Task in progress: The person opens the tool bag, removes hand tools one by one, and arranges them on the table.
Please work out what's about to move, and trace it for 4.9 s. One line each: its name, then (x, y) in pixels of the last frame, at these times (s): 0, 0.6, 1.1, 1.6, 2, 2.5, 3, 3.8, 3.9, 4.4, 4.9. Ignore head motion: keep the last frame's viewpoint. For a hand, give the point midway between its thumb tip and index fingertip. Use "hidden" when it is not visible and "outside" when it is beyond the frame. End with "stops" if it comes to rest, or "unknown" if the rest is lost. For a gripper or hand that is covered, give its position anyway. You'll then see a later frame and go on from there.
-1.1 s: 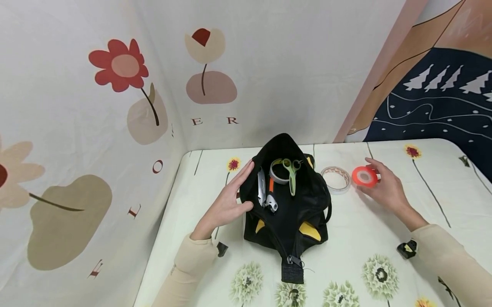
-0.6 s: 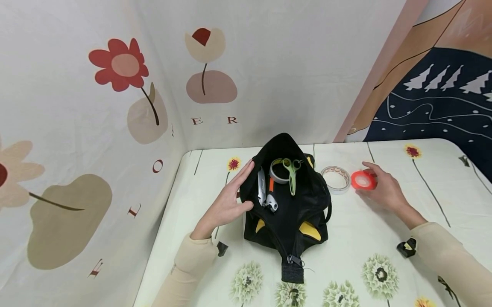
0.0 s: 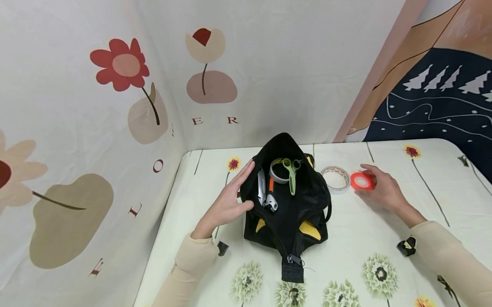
right hand: (354, 179) (355, 178) (350, 169) (338, 163) (324, 164) (300, 167) (279, 174) (272, 177) stops

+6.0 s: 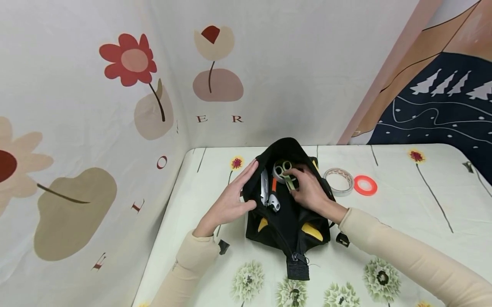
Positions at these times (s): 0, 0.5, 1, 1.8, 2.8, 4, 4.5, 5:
light green scissors: (288, 177) (287, 176) (284, 174) (290, 170) (319, 159) (374, 158) (384, 162) (387, 168)
right hand: (281, 182) (282, 184) (283, 182) (289, 183) (317, 177) (368, 171) (378, 175) (380, 181)

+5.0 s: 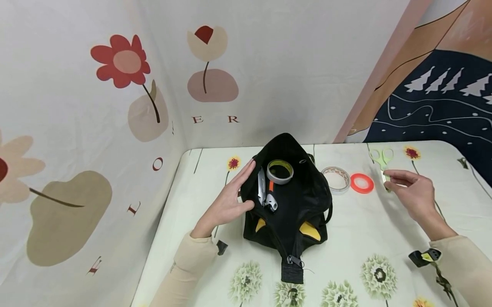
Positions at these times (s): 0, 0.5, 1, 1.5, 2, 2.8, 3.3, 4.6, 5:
light green scissors: (383, 166) (379, 174) (378, 178) stops
right hand: (376, 179) (378, 185) (377, 188) (377, 190) (377, 191) (376, 186) (367, 173) (314, 163) (298, 166)

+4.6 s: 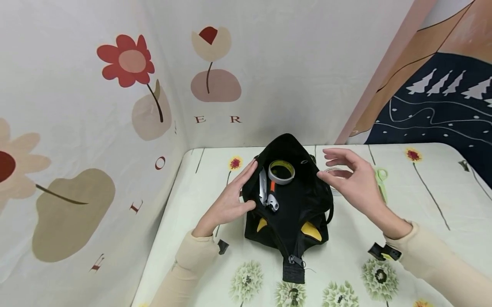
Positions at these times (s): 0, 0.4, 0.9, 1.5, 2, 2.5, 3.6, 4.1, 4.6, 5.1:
white tape roll with yellow core: (281, 172) (281, 172) (281, 172) (281, 172) (280, 173) (280, 173) (277, 177) (277, 182) stops
right hand: (316, 163) (299, 166) (280, 172) (273, 178) (272, 180) (272, 180) (274, 180) (272, 182) stops

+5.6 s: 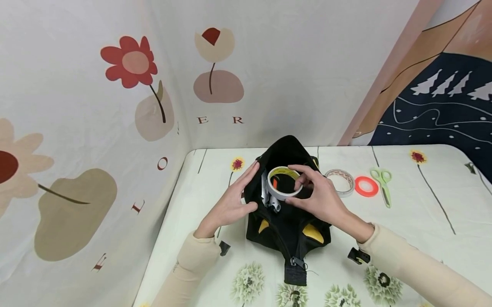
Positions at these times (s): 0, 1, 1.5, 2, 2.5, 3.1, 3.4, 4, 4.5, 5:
white tape roll with yellow core: (284, 182) (302, 178) (323, 171) (344, 167) (365, 168) (388, 171) (400, 173) (413, 178) (410, 185) (407, 187)
right hand: (282, 185) (301, 182) (323, 177) (344, 172) (363, 174) (384, 187) (395, 188) (405, 193) (405, 198) (403, 199)

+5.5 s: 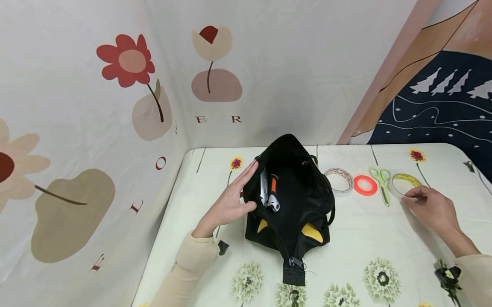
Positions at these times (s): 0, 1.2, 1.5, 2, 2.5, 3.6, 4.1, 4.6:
right hand: (402, 200) (382, 178) (364, 172) (332, 167) (313, 167) (278, 170) (264, 172) (258, 180)

